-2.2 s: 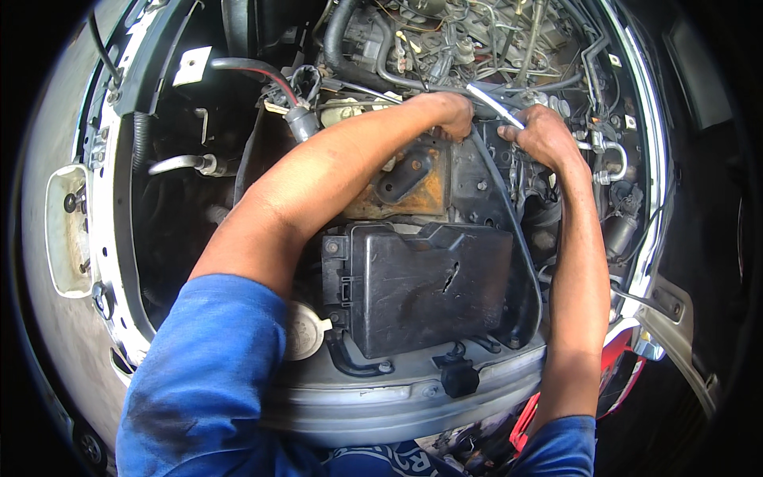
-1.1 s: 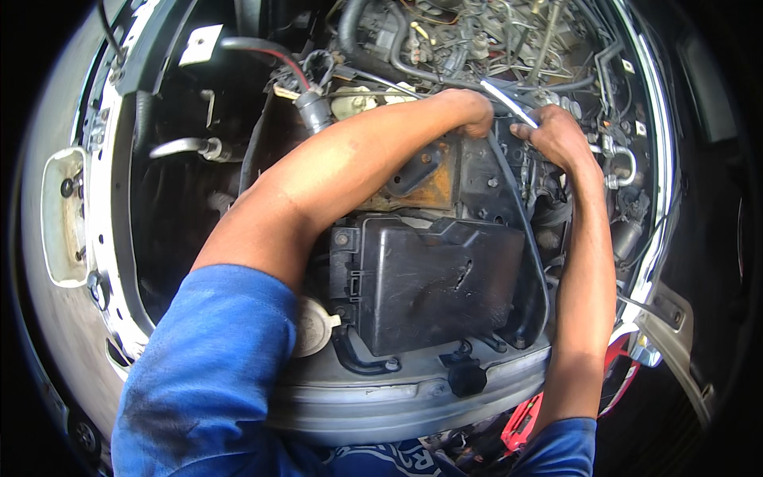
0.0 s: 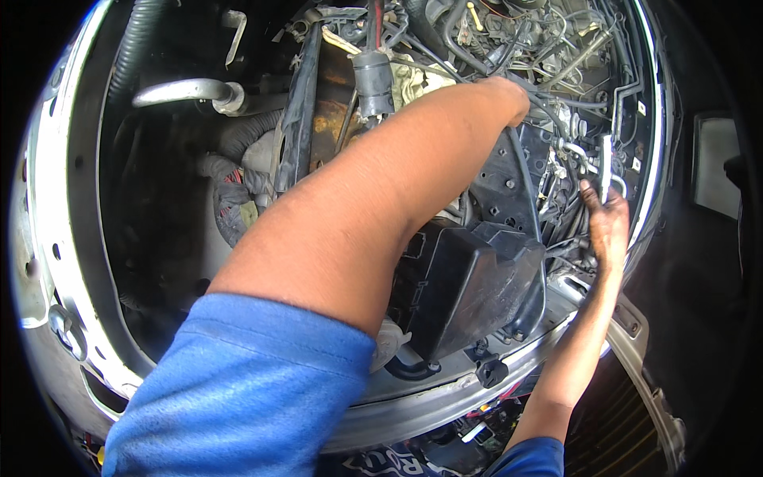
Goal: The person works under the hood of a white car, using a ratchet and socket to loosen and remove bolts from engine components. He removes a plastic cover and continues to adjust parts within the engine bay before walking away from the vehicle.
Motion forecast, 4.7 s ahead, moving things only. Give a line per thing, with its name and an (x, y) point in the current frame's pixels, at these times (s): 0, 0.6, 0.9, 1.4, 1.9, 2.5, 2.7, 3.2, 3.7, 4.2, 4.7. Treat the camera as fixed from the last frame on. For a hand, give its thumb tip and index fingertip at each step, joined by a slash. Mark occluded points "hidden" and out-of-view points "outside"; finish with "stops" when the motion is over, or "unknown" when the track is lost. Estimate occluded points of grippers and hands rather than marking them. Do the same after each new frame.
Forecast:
chrome ratchet wrench with socket: (604, 188) (584, 220) (594, 232) (552, 224) (552, 221) (552, 221) (542, 221) (554, 218) (565, 223) (589, 141) (523, 127)
left hand: (492, 125)/(497, 116) (546, 127)/(527, 113) (546, 125)/(525, 110) (542, 122)/(523, 107) (538, 121)/(521, 107) (531, 119)/(517, 105) (520, 122)/(506, 112) (488, 157)/(481, 150) (478, 156)/(464, 151) (484, 165)/(493, 147) (491, 174)/(486, 158)
right hand: (581, 181)/(584, 187) (573, 211)/(571, 209) (575, 236)/(572, 223) (530, 233)/(526, 217) (529, 234)/(526, 217) (532, 233)/(525, 221) (534, 236)/(525, 218) (541, 237)/(532, 208) (552, 230)/(542, 206) (610, 119)/(592, 111) (524, 108)/(522, 109)

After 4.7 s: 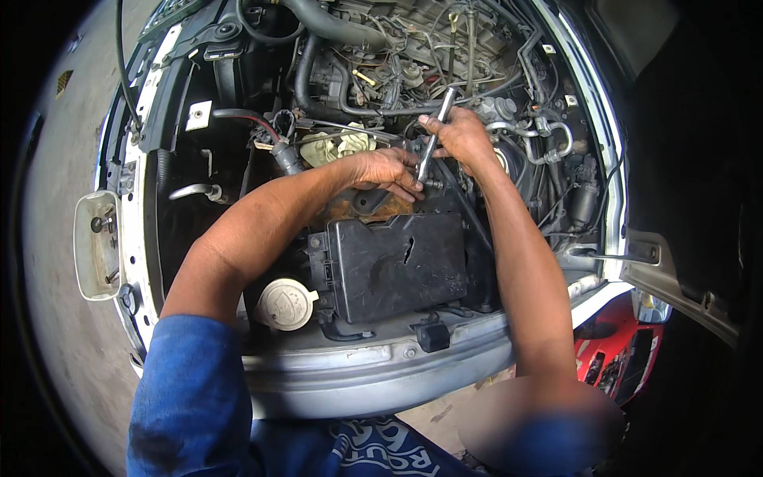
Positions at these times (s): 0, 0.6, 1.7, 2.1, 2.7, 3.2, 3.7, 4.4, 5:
chrome ratchet wrench with socket: (434, 137) (438, 149) (435, 186) (437, 142) (435, 198) (435, 190) (439, 195) (419, 139) (439, 142)
left hand: (422, 187)/(425, 178) (425, 200)/(425, 180) (428, 192)/(424, 175) (431, 181)/(426, 171) (431, 196)/(426, 182) (427, 194)/(427, 174) (430, 194)/(429, 180) (437, 161)/(430, 165) (434, 180)/(431, 173)
right hand: (421, 123)/(429, 124) (463, 143)/(447, 107) (504, 168)/(498, 144) (496, 173)/(491, 151) stops

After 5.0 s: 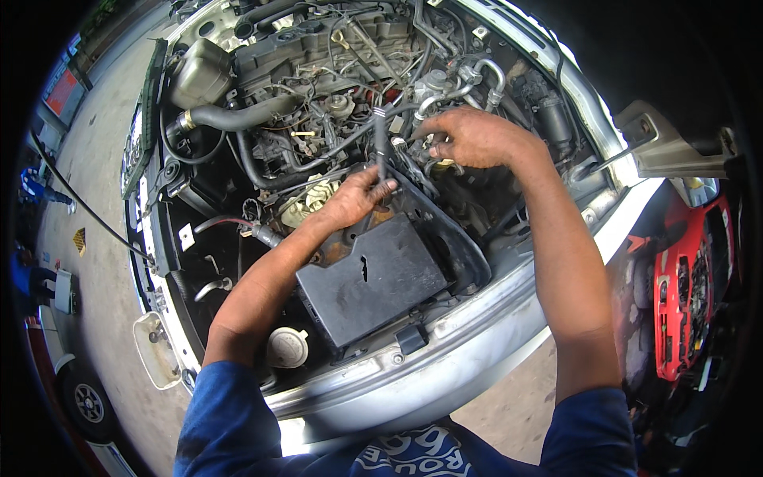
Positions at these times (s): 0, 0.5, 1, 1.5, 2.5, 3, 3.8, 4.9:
chrome ratchet wrench with socket: (381, 153) (396, 174) (410, 194) (407, 212) (405, 196) (390, 175) (414, 218) (363, 159)
left hand: (394, 188)/(394, 182) (398, 196)/(400, 187) (400, 202)/(399, 188) (398, 202)/(397, 189) (400, 200)/(399, 185) (395, 193)/(393, 188) (398, 205)/(394, 193) (389, 173)/(390, 177)

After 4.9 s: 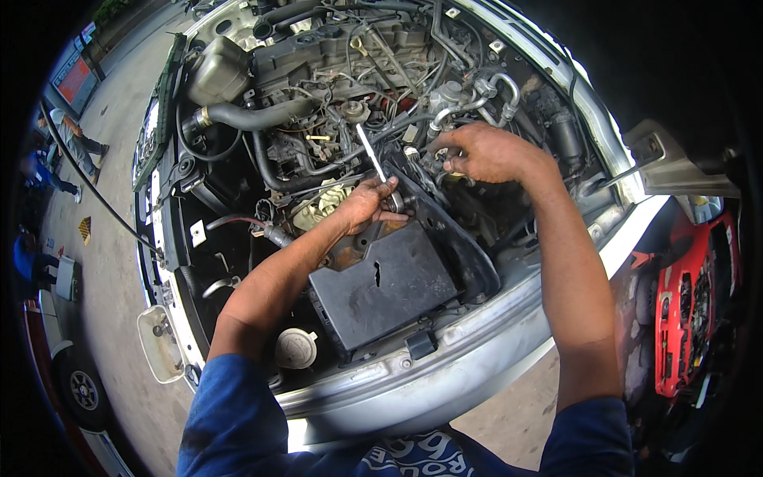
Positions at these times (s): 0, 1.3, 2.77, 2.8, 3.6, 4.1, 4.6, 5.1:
chrome ratchet wrench with socket: (378, 166) (376, 169) (387, 162) (388, 163) (393, 159) (378, 138) (379, 130) (380, 136)
left hand: (403, 182)/(403, 185) (398, 181)/(401, 185) (408, 185)/(403, 187) (409, 187)/(406, 188) (413, 209)/(407, 188) (388, 185)/(382, 186) (385, 172)/(380, 179) (386, 171)/(386, 175)
right hand: (450, 167)/(439, 149) (448, 166)/(436, 146) (351, 126)/(367, 117) (353, 129)/(368, 119) (374, 137)/(385, 126) (367, 102)/(384, 100) (368, 103)/(376, 87) (372, 110)/(375, 90)

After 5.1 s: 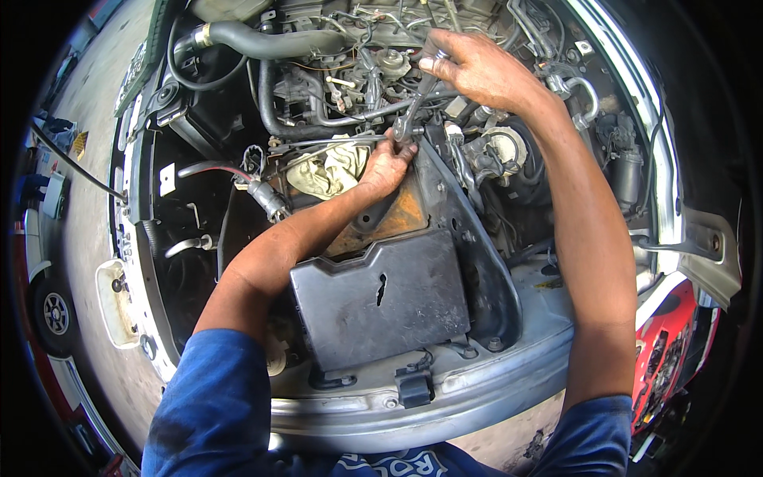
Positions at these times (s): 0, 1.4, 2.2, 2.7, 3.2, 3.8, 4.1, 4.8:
chrome ratchet wrench with socket: (420, 99) (417, 103) (415, 106) (407, 112) (395, 100) (431, 157) (414, 118) (417, 123)
left hand: (413, 140)/(410, 144) (411, 145)/(405, 151) (413, 153)/(407, 146) (411, 149)/(393, 135) (412, 147)/(381, 136) (417, 155)/(403, 134) stops
right hand: (423, 65)/(431, 42) (425, 70)/(430, 50) (420, 78)/(427, 64) (409, 78)/(416, 66) (381, 66)/(388, 53) (445, 169)/(442, 154) (418, 98)/(418, 85) (417, 111)/(418, 94)

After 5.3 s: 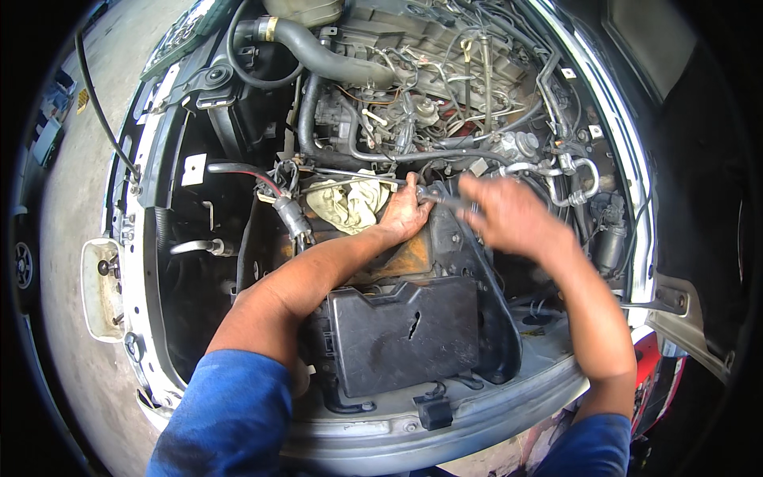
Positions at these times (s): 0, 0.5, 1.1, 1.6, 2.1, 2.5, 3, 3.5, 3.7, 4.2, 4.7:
chrome ratchet wrench with socket: (453, 203) (427, 151) (430, 152) (445, 220) (430, 156) (445, 174) (440, 166) (442, 165) (443, 167) (595, 230) (568, 236)
left hand: (434, 195)/(419, 183) (434, 197)/(413, 182) (433, 198)/(414, 182) (433, 203)/(423, 185) (435, 204)/(416, 184) (433, 206)/(421, 183) (427, 202)/(425, 177) (440, 197)/(424, 181) (450, 199)/(433, 200) (370, 198)/(392, 131) (349, 203)/(358, 182)
right hand: (461, 208)/(466, 190) (428, 112)/(433, 104) (434, 122)/(438, 108) (462, 232)/(468, 213) (436, 122)/(437, 109) (461, 163)/(464, 152) (450, 144)/(464, 134) (451, 146)/(457, 137) (455, 140)/(460, 127) (581, 258)/(593, 242) (564, 266)/(574, 250)

